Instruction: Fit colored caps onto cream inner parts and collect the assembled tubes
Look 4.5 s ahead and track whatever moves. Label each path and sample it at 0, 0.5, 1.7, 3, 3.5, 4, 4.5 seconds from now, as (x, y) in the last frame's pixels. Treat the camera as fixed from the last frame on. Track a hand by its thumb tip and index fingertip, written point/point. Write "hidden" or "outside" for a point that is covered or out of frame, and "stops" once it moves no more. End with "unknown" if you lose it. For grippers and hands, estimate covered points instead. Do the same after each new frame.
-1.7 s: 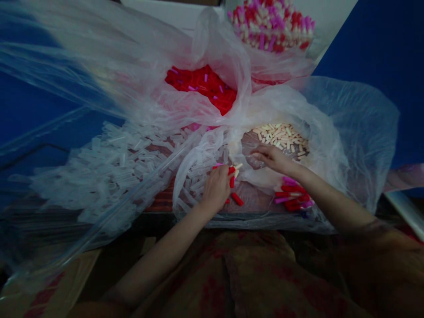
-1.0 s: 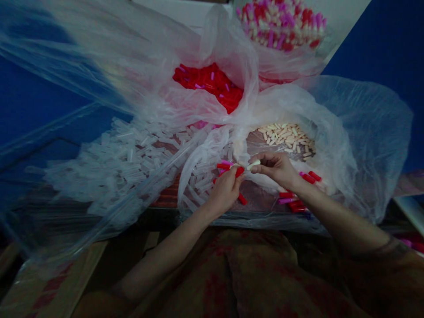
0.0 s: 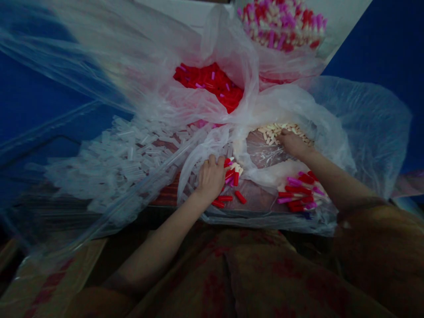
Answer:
red plastic tube: (240, 197) (240, 197) (241, 185) hidden hidden hidden hidden
red plastic tube: hidden hidden hidden (235, 200) (239, 179) (236, 183) (237, 185)
cream inner piece: hidden hidden hidden hidden (252, 174) (247, 182) hidden
left hand: (226, 166)/(221, 161) (237, 199)/(241, 197) (241, 187)/(241, 188) (234, 201)/(232, 201) (242, 183)/(237, 179) (243, 185)/(238, 183) (241, 187)/(240, 186)
right hand: (284, 142)/(279, 142) (280, 145)/(281, 145) (247, 183)/(249, 187) (270, 142)/(273, 142) (252, 179)/(247, 178) (255, 183)/(245, 185) (252, 188)/(243, 189)

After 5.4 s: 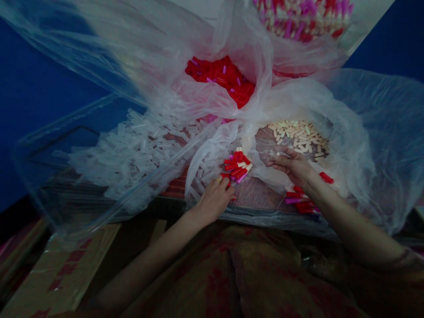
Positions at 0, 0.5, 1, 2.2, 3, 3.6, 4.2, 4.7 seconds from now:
red plastic tube: (227, 183) (232, 187) (237, 189) hidden hidden hidden hidden hidden
cream inner piece: hidden (254, 180) (248, 187) hidden hidden hidden hidden hidden
red plastic tube: hidden hidden hidden hidden (229, 185) (239, 182) (246, 190) (249, 188)
cream inner piece: hidden hidden hidden hidden (270, 166) (255, 182) (256, 188) (255, 184)
left hand: (232, 195)/(231, 193) (234, 191)/(235, 189) (238, 190)/(239, 193) (219, 170)/(217, 171) (228, 189)/(227, 186) (244, 182)/(240, 178) (246, 192)/(247, 192) (248, 191)/(248, 190)
right hand: (274, 157)/(275, 150) (252, 183)/(250, 183) (253, 189)/(250, 193) (296, 147)/(299, 149) (271, 170)/(273, 170) (257, 181)/(257, 181) (256, 188)/(257, 192) (261, 176)/(261, 174)

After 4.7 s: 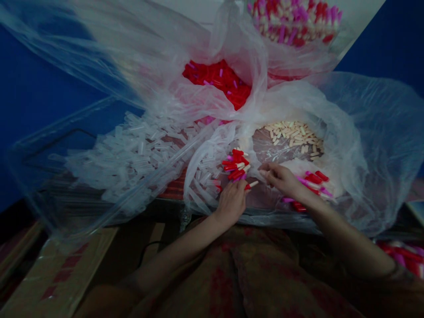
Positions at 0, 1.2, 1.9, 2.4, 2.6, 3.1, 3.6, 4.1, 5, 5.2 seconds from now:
red plastic tube: (247, 187) (241, 193) (241, 193) (241, 193) (241, 193) (241, 193) (241, 193) (242, 191) (242, 198) (238, 199)
cream inner piece: (254, 184) (251, 190) (251, 190) (251, 190) (251, 190) (251, 190) (251, 190) (251, 192) (254, 197) (249, 198)
red plastic tube: hidden hidden hidden hidden (238, 200) (241, 197) (244, 205) (229, 194) (230, 196) (225, 199)
cream inner piece: hidden (253, 184) (246, 187) (254, 180) (258, 181) (255, 196) (253, 206) (236, 190) (234, 189) (230, 191)
left hand: (246, 191)/(247, 190) (213, 188)/(218, 189) (224, 188)/(229, 185) (243, 209)/(240, 201) (240, 206)/(237, 199) (240, 199)/(239, 198) (240, 208)/(244, 212) (235, 196)/(232, 197) (241, 197)/(245, 197) (238, 198)/(240, 198)
right hand: (259, 176)/(259, 174) (256, 182)/(254, 181) (249, 188)/(247, 184) (259, 181)/(257, 180) (263, 183)/(261, 181) (257, 198)/(253, 196) (255, 206)/(250, 206) (251, 193)/(249, 186) (253, 199)/(250, 203) (248, 199)/(245, 202)

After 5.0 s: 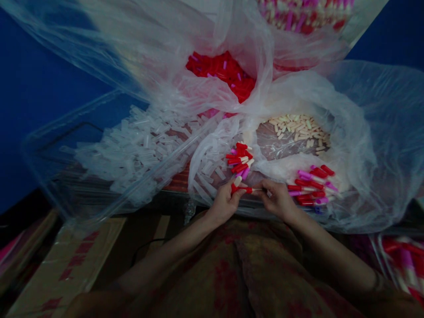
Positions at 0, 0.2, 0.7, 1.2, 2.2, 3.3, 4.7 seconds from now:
red plastic tube: (245, 190) (241, 191) (199, 198) (214, 191) hidden hidden hidden
cream inner piece: (256, 190) (251, 190) (209, 189) (226, 186) hidden hidden hidden
red plastic tube: (233, 188) (228, 191) (190, 199) (204, 190) (244, 188) (262, 173) (290, 168)
cream inner piece: (237, 181) (233, 183) (190, 188) (209, 180) (252, 185) (268, 167) (294, 161)
left hand: (244, 189)/(248, 189) (241, 190)/(243, 191) (206, 198)/(208, 203) (218, 192)/(219, 193) (246, 186)/(254, 184) (276, 179)/(268, 176) (307, 170)/(297, 165)
right hand: (256, 191)/(253, 195) (251, 191)/(247, 195) (220, 180)/(216, 179) (236, 184)/(230, 182) (268, 188)/(260, 188) (312, 176)/(328, 156) (315, 176)/(319, 161)

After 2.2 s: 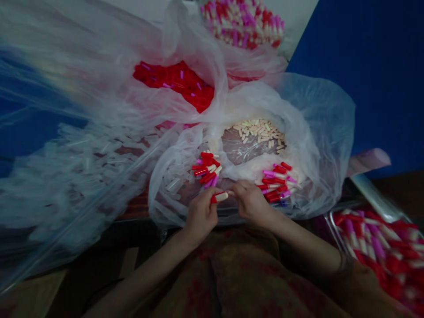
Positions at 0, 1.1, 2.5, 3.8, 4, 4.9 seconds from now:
red plastic tube: (213, 201) (231, 182) (256, 172) (253, 182) stops
cream inner piece: (222, 196) (236, 175) (259, 165) (258, 179) (258, 178) (258, 174)
handful of red and pink tubes: (278, 171) (278, 171) (283, 166) (289, 157) (290, 155) outside
left hand: (216, 198)/(224, 194) (244, 185)/(238, 183) (270, 172)/(263, 168) (262, 182)/(261, 175) (263, 181)/(260, 174) (266, 182)/(259, 173)
right hand: (238, 196)/(231, 197) (277, 176)/(287, 156) (280, 175)/(281, 161) (285, 165)/(289, 151) (285, 162)/(291, 149) outside

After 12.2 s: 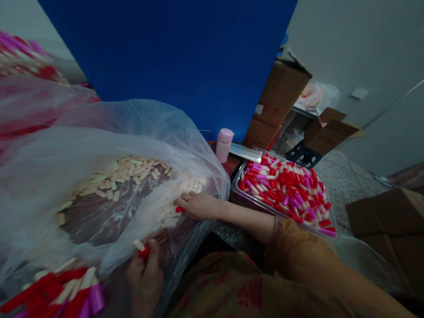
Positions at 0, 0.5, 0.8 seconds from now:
handful of red tubes: (181, 208) (263, 159) (267, 165)
right hand: (186, 211)/(176, 206) (266, 165)/(260, 159) (268, 168)/(266, 160)

